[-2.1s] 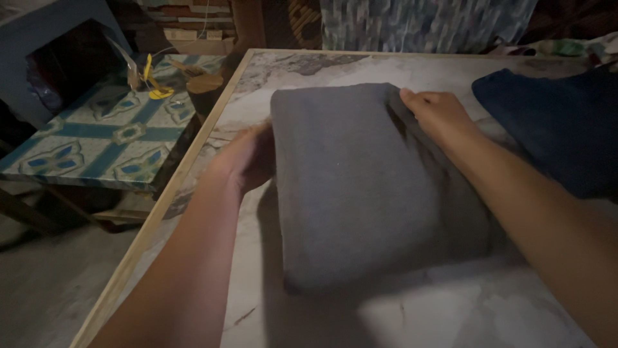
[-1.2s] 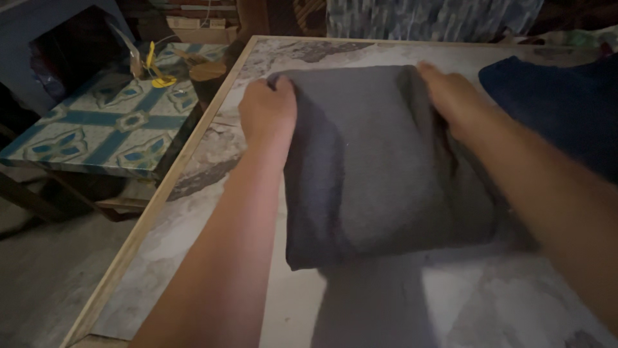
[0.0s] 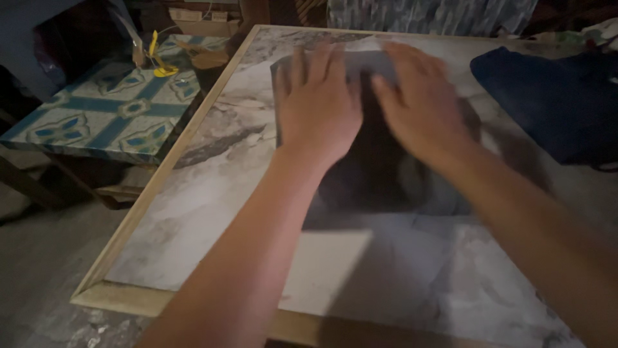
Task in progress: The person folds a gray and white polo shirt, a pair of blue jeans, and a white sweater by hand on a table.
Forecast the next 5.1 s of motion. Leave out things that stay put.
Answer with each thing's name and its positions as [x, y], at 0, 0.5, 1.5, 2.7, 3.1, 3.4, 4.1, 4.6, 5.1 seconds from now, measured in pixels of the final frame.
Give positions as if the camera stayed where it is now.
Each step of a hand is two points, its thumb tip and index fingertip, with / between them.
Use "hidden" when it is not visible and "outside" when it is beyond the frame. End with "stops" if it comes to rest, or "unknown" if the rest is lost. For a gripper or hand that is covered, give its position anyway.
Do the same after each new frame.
folded gray and white polo shirt: [365, 135] [365, 135] [386, 103] [364, 51] [444, 35] [456, 34] [465, 32] [549, 60] outside
blue jeans: [558, 99] [558, 99] [558, 99] [544, 150] [552, 156] [492, 191] [381, 165] [364, 133] [371, 133]
left hand: [345, 86]/[329, 53] [349, 91]/[332, 61] [403, 176]/[417, 101] [328, 66]/[318, 53] [422, 71]/[420, 48] [417, 100]/[391, 96] [292, 96]/[280, 107] [280, 136]/[278, 145] [332, 105]/[311, 106]
right hand: [383, 84]/[396, 49] [357, 85]/[368, 59] [473, 112]/[504, 80] [408, 192]/[409, 188] [403, 170]/[395, 169] [427, 97]/[419, 67] [474, 75]/[486, 47] [512, 90]/[517, 79] [438, 118]/[452, 106]

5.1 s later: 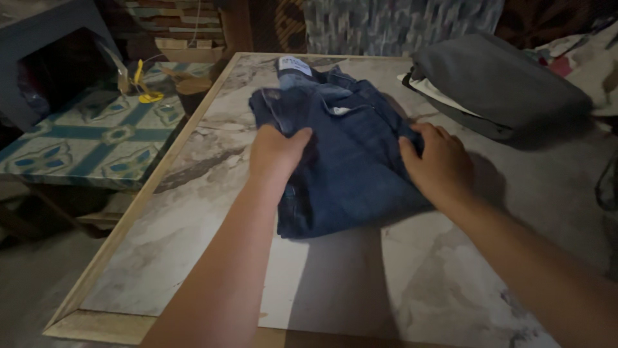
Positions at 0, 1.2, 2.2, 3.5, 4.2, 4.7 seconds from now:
blue jeans: [343, 155] [388, 154] [397, 154] [258, 174] [271, 156] [289, 159]
left hand: [306, 131]/[289, 131] [369, 215]/[361, 192] [375, 141]/[355, 122] outside outside outside
right hand: [404, 139]/[416, 128] [457, 133]/[447, 127] [523, 112]/[537, 116] [228, 241]/[221, 208] [440, 170]/[439, 161] [379, 144]/[388, 136]

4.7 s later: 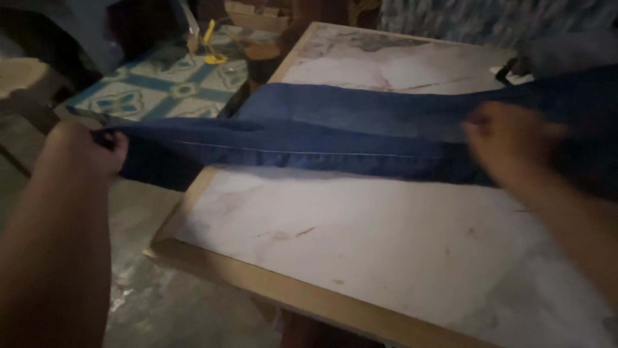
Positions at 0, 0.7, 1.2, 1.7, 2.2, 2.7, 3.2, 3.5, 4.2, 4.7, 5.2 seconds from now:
blue jeans: [377, 133] [398, 128] [399, 131] [369, 136] [357, 143] [359, 135] [367, 140] [363, 147] [338, 135] [344, 141] [343, 144]
left hand: [89, 127]/[101, 130] [242, 114]/[236, 118] [225, 118]/[213, 135] [201, 155]/[234, 177] [129, 157]/[143, 156] [193, 211]/[191, 183] [152, 220]/[155, 209] [113, 213]/[116, 211] [33, 171]/[54, 170] [82, 152]/[65, 171] [93, 169]/[54, 185]
right hand: [471, 134]/[482, 127] [339, 130]/[359, 148] [341, 131]/[352, 124] [264, 161]/[245, 141] [272, 166]/[257, 157] [272, 159]/[258, 151] [359, 133]/[357, 128] [266, 187]/[250, 146] [286, 161]/[259, 146] [279, 187]/[277, 147] [199, 175]/[178, 163]

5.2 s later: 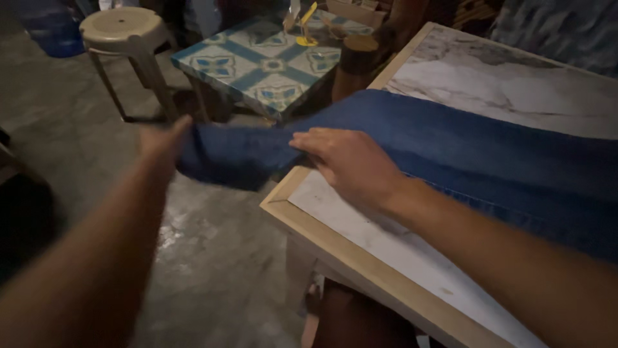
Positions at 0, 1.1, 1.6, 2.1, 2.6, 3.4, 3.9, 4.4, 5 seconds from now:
blue jeans: [444, 159] [423, 159] [500, 167] outside outside outside outside [557, 186] [539, 185]
left hand: [191, 123]/[154, 130] [208, 111]/[219, 100] outside outside [509, 199]/[542, 165] [396, 182]/[422, 143] [387, 165]/[411, 132] [323, 155]/[337, 117] [485, 218]/[502, 166]
right hand: [310, 156]/[292, 140] [349, 178]/[354, 135] [444, 178]/[447, 148] [585, 261]/[589, 231] outside outside outside outside [597, 176]/[604, 158]

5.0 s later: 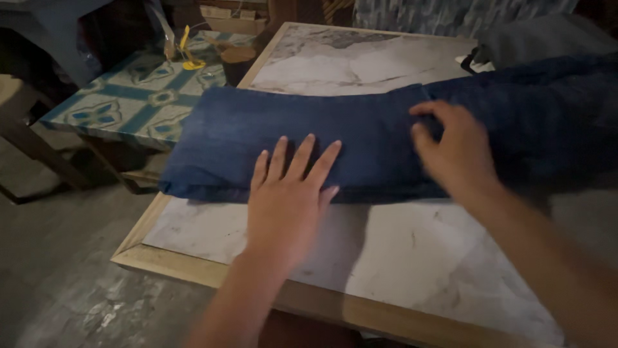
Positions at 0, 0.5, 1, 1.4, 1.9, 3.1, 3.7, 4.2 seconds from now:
blue jeans: [386, 143] [379, 144] [379, 144] [379, 144] [406, 140] [353, 133] [321, 126] [380, 119]
left hand: [337, 188]/[335, 140] [294, 142]/[293, 137] [256, 132]/[247, 109] [267, 129]/[251, 107] [437, 197]/[430, 130] [431, 167]/[421, 125] [387, 192]/[375, 156] [418, 155]/[390, 120]
right hand: [416, 124]/[416, 108] [421, 126]/[417, 115] [271, 135]/[278, 111] [379, 128]/[378, 101] [545, 154]/[588, 127] [421, 132]/[407, 99] [410, 149]/[378, 100] [512, 13]/[485, 24]

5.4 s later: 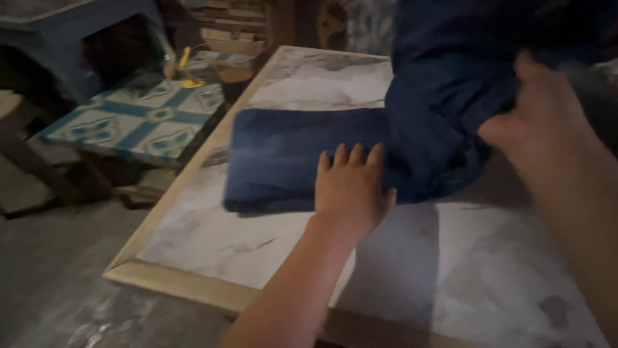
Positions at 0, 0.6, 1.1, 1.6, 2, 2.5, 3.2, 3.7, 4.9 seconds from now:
blue jeans: [396, 140] [429, 150] [401, 158] [400, 158] [391, 140] [379, 146] [330, 152] [329, 151] [325, 146]
left hand: [390, 193]/[374, 140] [393, 173]/[389, 152] [347, 171]/[343, 153] [323, 166]/[323, 140] [253, 164]/[192, 122] [193, 199]/[230, 148] [197, 94]/[171, 95] [200, 125]/[181, 115] [363, 192]/[358, 141]
right hand: [500, 88]/[503, 65] [505, 141]/[513, 157] [390, 134]/[409, 130] [398, 166]/[376, 135] [533, 101]/[520, 60] [490, 177]/[460, 123] [406, 91]/[427, 93] [416, 94]/[428, 84] [423, 118]/[407, 128]

